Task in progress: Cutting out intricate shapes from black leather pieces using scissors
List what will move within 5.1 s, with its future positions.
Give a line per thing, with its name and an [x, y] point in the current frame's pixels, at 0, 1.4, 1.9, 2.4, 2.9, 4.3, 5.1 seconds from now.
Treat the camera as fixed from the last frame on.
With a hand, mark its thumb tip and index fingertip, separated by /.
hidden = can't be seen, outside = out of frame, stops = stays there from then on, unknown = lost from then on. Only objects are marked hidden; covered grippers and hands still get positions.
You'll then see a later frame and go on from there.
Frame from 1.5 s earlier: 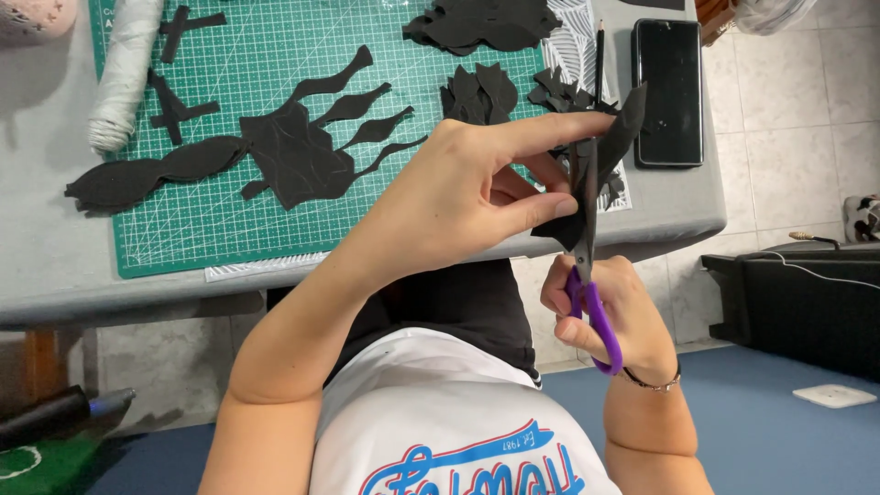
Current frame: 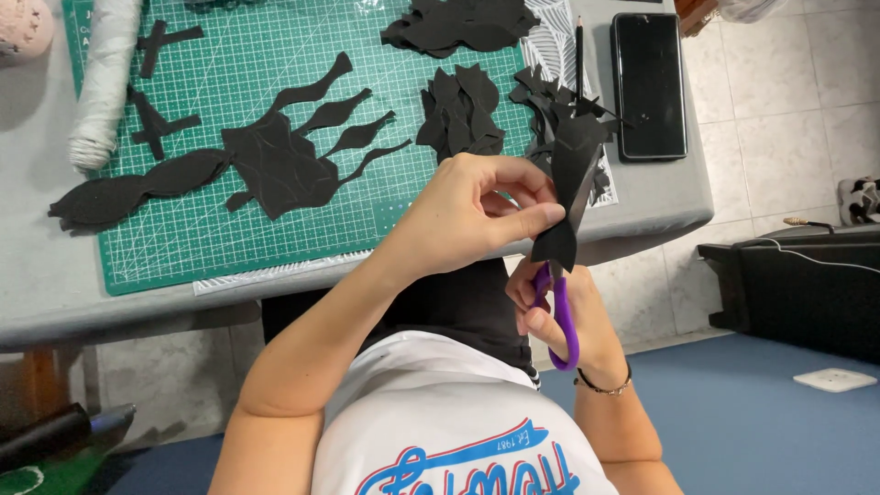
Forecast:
purple-handled scissors: [560, 264] [556, 269] [567, 277] [565, 277] [572, 272] [580, 263] [590, 243]
small black leather piece: [572, 186] [571, 191] [584, 192] [581, 190] [587, 190] [591, 195] [596, 188]
left hand: [560, 212]/[553, 217] [558, 216]/[550, 219] [575, 205]/[550, 215] [569, 204]/[554, 210] [579, 199]/[565, 210] [586, 189]/[558, 214] [599, 188]/[568, 214]
right hand: [528, 311]/[533, 304] [519, 307]/[531, 313] [535, 315]/[535, 309] [528, 308]/[544, 317] [539, 310]/[530, 300] [559, 296]/[546, 293] [567, 287]/[555, 285]

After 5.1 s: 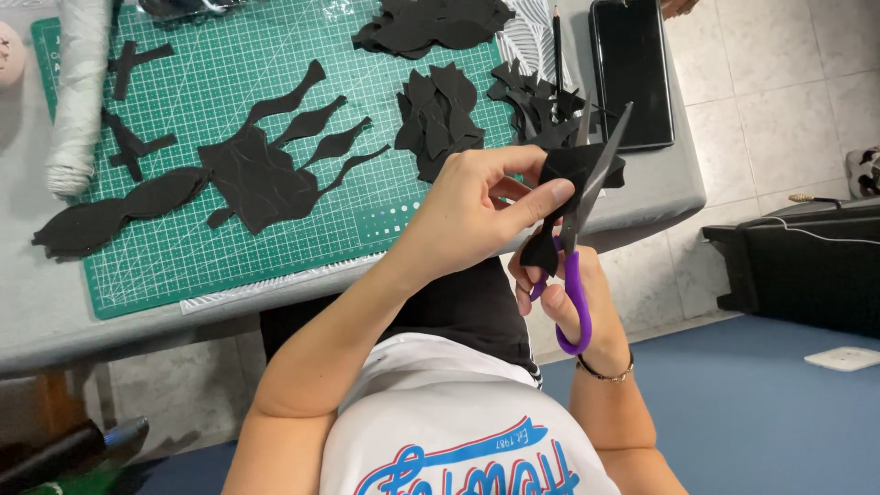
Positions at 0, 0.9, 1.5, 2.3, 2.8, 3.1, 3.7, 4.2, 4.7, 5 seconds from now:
purple-handled scissors: [569, 241] [579, 227] [573, 212] [594, 216] [597, 218] [598, 221] [598, 221] [598, 222] [569, 221] [568, 222]
small black leather piece: [569, 186] [568, 148] [560, 145] [570, 152] [571, 156] stops
left hand: [571, 186]/[543, 214] [556, 146]/[552, 156] [544, 143]/[535, 160] [560, 146]/[536, 171] [561, 150]/[538, 179] [565, 153]/[536, 181] [565, 154]/[541, 180] [567, 153]/[553, 177] [562, 163]/[548, 185] [566, 163]/[558, 184]
right hand: [545, 288]/[540, 284] [549, 274]/[552, 273] [554, 274]/[566, 262] [579, 279]/[600, 269] [579, 280]/[604, 275] [597, 291]/[605, 273] [582, 286]/[605, 278] [581, 285]/[606, 278] [546, 274]/[547, 273] [536, 264]/[547, 275]

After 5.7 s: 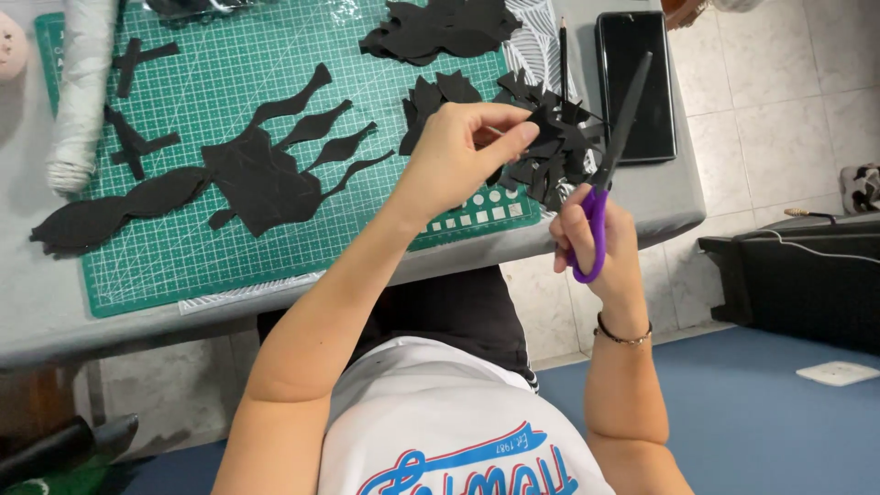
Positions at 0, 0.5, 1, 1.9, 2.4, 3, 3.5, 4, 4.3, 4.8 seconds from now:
purple-handled scissors: [602, 182] [615, 223] [550, 244] [408, 158] [420, 153] [439, 139] [402, 318] [391, 287] [388, 288] [395, 297]
large black leather piece with wavy strips: [263, 180] [263, 180] [279, 172] [311, 185] [339, 211] [333, 198] [293, 179] [301, 202] [296, 207] [294, 215]
left hand: [531, 133]/[534, 124] [399, 114]/[382, 79] [290, 179]/[241, 117] [320, 211]/[315, 187] [353, 235]/[358, 210] [328, 243]/[317, 201] [302, 225]/[287, 173] [312, 246]/[291, 188] [307, 252]/[284, 197] [304, 265]/[279, 194]
right hand: [567, 200]/[562, 230] [575, 237]/[576, 262] [505, 273]/[523, 288] [348, 210]/[386, 205] [376, 215]/[404, 203] [378, 200]/[412, 183] [390, 383]/[407, 354] [367, 354]/[381, 315] [368, 361]/[381, 318] [377, 368]/[397, 342]

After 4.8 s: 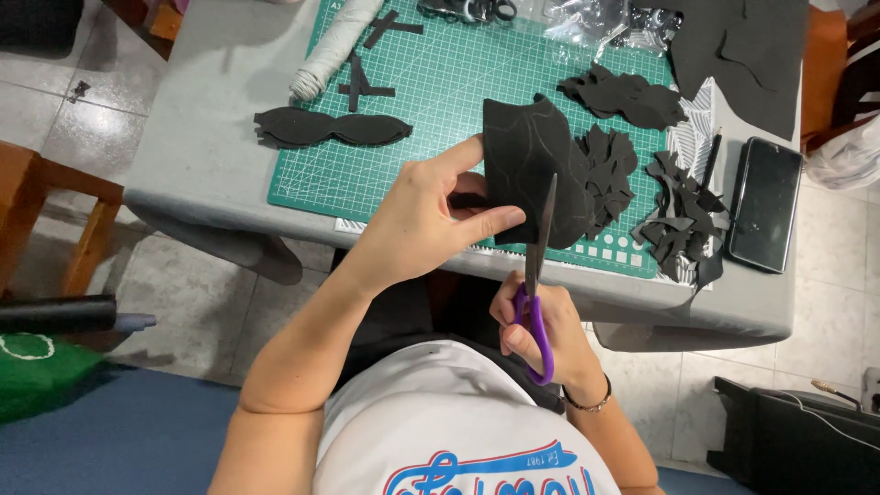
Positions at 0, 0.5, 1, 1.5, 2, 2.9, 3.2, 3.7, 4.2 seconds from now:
large black leather piece with wavy strips: [535, 173] [541, 186] [541, 193] [542, 201] [542, 205] [542, 207] [531, 206] [535, 215] [524, 213]
left hand: [527, 213]/[528, 154] [523, 228]/[527, 166] [520, 241]/[538, 170] [520, 247]/[540, 160] [514, 244]/[539, 162] [512, 248]/[547, 184] [509, 227]/[532, 187] [515, 241]/[543, 161] [509, 241]/[535, 161]
right hand: [502, 333]/[508, 323] [511, 342]/[508, 324] [518, 337]/[515, 323] [530, 345]/[536, 339] [533, 343]/[536, 329] [529, 342]/[542, 337] [523, 340]/[542, 336] [494, 331]/[511, 331] [487, 325]/[506, 339]

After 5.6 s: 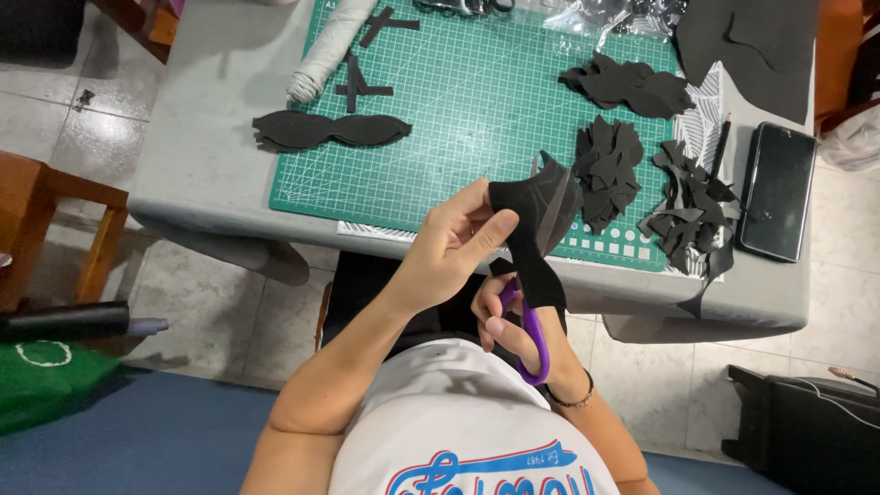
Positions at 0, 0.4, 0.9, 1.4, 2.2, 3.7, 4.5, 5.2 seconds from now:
purple-handled scissors: [529, 282] [528, 282] [530, 282] [529, 277] [529, 275] [561, 163] [661, 283] [678, 287]
large black leather piece with wavy strips: [536, 217] [536, 220] [540, 226] [537, 233] [529, 237] [467, 191] stops
curved black leather strip: hidden hidden hidden hidden hidden [480, 229] [632, 203] [675, 209]
left hand: [507, 217]/[515, 220] [509, 217]/[519, 220] [510, 221]/[520, 226] [519, 213]/[508, 244] [513, 205]/[498, 244] [465, 149]/[487, 196] [660, 207]/[631, 223] [704, 220]/[681, 230]
right hand: [475, 313]/[478, 309] [481, 313]/[484, 308] [490, 323]/[501, 327] [488, 317]/[503, 322] [494, 328]/[507, 339] [509, 203]/[515, 199] [632, 327]/[612, 312] [647, 327]/[639, 324]

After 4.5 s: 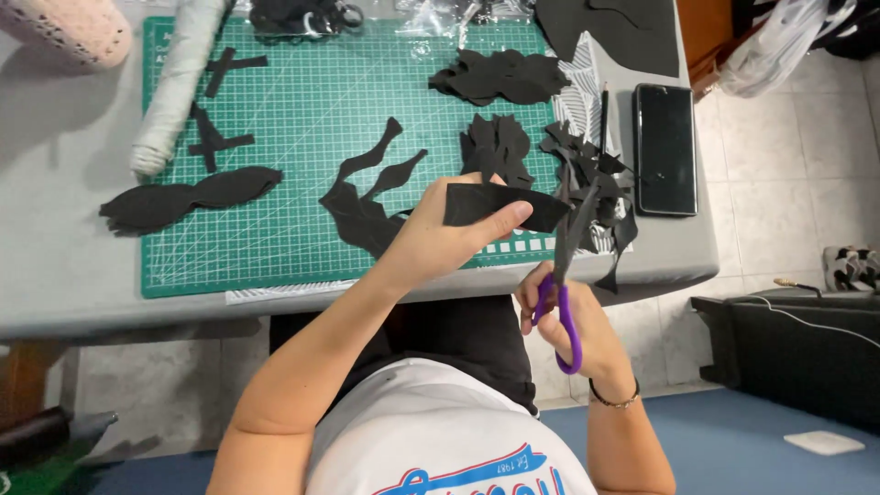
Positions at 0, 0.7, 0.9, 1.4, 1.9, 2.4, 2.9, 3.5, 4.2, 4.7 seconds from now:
purple-handled scissors: [561, 272] [581, 270] [582, 269] [587, 269] [590, 267] [582, 260] [582, 261] [648, 231] [621, 246] [561, 261]
curved black leather strip: [503, 208] [549, 201] [551, 200] [557, 200] [554, 200] [571, 218] [567, 218] [552, 216] [579, 171] [576, 162]
left hand: [529, 207]/[509, 227] [577, 208]/[561, 219] [581, 208]/[566, 219] [593, 209]/[573, 220] [592, 207]/[579, 212] [615, 221]/[602, 228] [602, 216]/[590, 220] [583, 235]/[568, 234] [569, 186]/[564, 188] [569, 196]/[562, 199]
right hand: [538, 328]/[527, 308] [556, 321]/[557, 312] [557, 315]/[561, 313] [556, 315]/[565, 324] [562, 313]/[564, 321] [557, 292]/[538, 296] [553, 287]/[543, 297] [596, 238]/[594, 236] [593, 276]/[568, 275] [534, 300]/[524, 294]

